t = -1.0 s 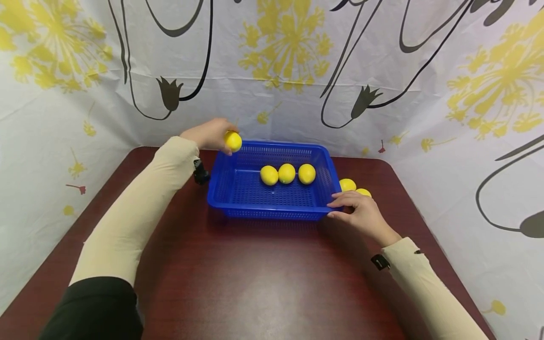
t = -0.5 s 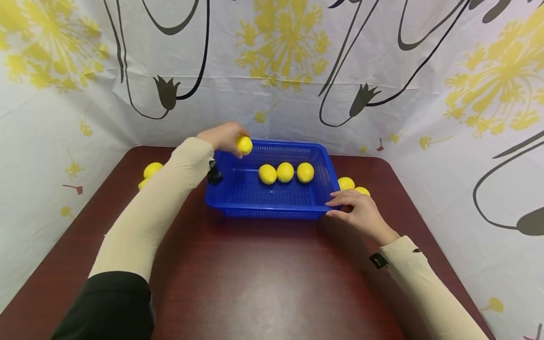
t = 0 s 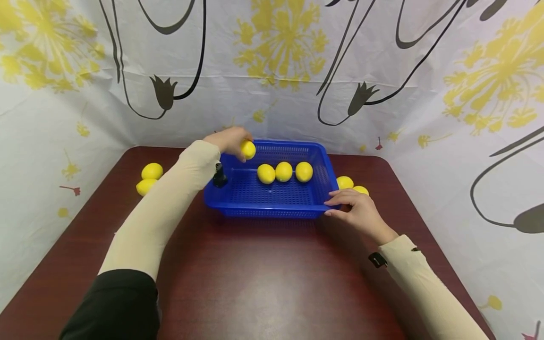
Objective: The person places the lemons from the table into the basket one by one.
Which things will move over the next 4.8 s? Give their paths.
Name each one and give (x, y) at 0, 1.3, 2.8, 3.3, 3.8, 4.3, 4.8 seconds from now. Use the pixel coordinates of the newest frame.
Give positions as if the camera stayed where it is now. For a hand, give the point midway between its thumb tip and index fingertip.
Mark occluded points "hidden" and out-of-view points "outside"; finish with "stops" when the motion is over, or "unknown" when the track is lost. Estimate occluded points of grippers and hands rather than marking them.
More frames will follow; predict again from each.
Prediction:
yellow lemon: (247, 150) (251, 166) (251, 172) stops
left hand: (254, 151) (259, 167) (258, 173) (257, 172) (255, 165) (254, 153) (247, 150)

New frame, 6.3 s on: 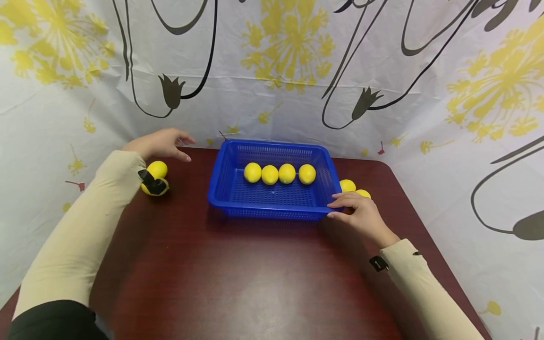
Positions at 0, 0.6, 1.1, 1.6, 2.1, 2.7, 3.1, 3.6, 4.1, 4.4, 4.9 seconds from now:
left hand: (198, 152) (181, 162) (173, 175) (168, 183) (167, 186) stops

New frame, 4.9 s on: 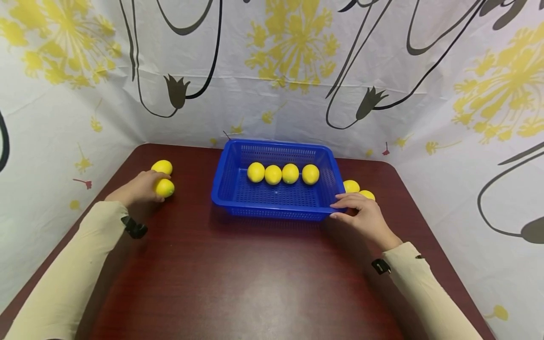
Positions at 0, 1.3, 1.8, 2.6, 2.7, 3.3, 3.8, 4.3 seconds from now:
yellow lemon: (164, 188) (180, 161) (193, 155) (212, 152) (215, 151) (228, 152) (241, 154) (250, 156)
left hand: (171, 189) (187, 163) (200, 158) (219, 154) (221, 154) (235, 154) (248, 156) (257, 158)

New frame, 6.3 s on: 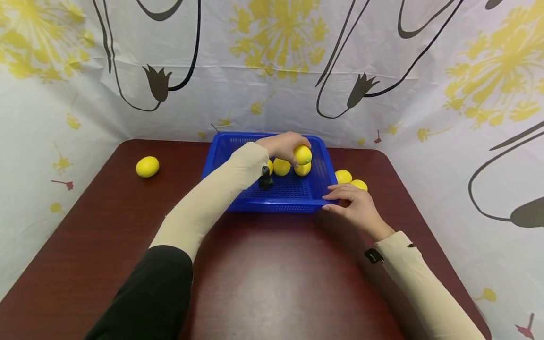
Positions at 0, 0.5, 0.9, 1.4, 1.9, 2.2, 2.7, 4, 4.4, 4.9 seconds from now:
yellow lemon: (303, 155) (306, 168) (308, 170) (310, 174) (309, 178) (308, 180) (308, 185) stops
left hand: (310, 157) (313, 170) (315, 173) (318, 176) (316, 181) (314, 185) (312, 190) (288, 158) (262, 159) (215, 153)

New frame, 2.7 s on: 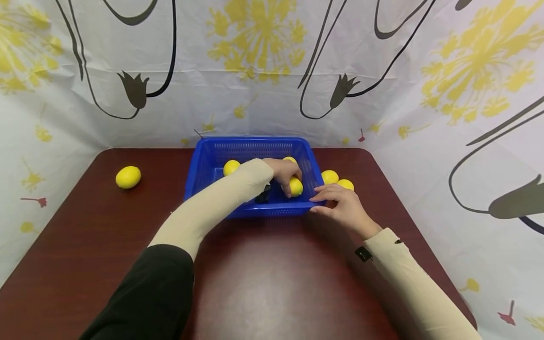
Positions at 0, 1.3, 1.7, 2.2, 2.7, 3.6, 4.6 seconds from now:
left hand: (299, 192) (273, 161) (246, 163) (197, 159) (160, 161) (141, 165) (137, 179)

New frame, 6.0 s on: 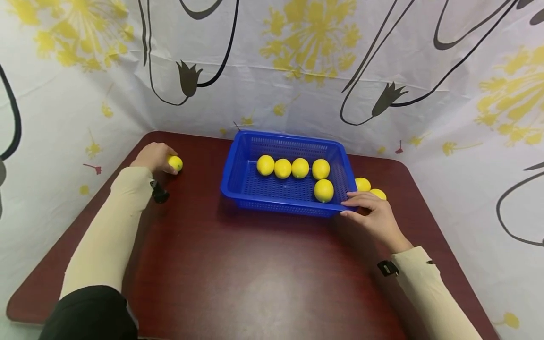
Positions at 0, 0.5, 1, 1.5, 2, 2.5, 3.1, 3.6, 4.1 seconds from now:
yellow lemon: (173, 164) (178, 166) (182, 166) (184, 166) (183, 167) (183, 167) (195, 165) (208, 154) (225, 142)
left hand: (182, 163) (185, 164) (188, 166) (187, 168) (186, 167) (186, 167) (200, 165) (215, 155) (233, 144)

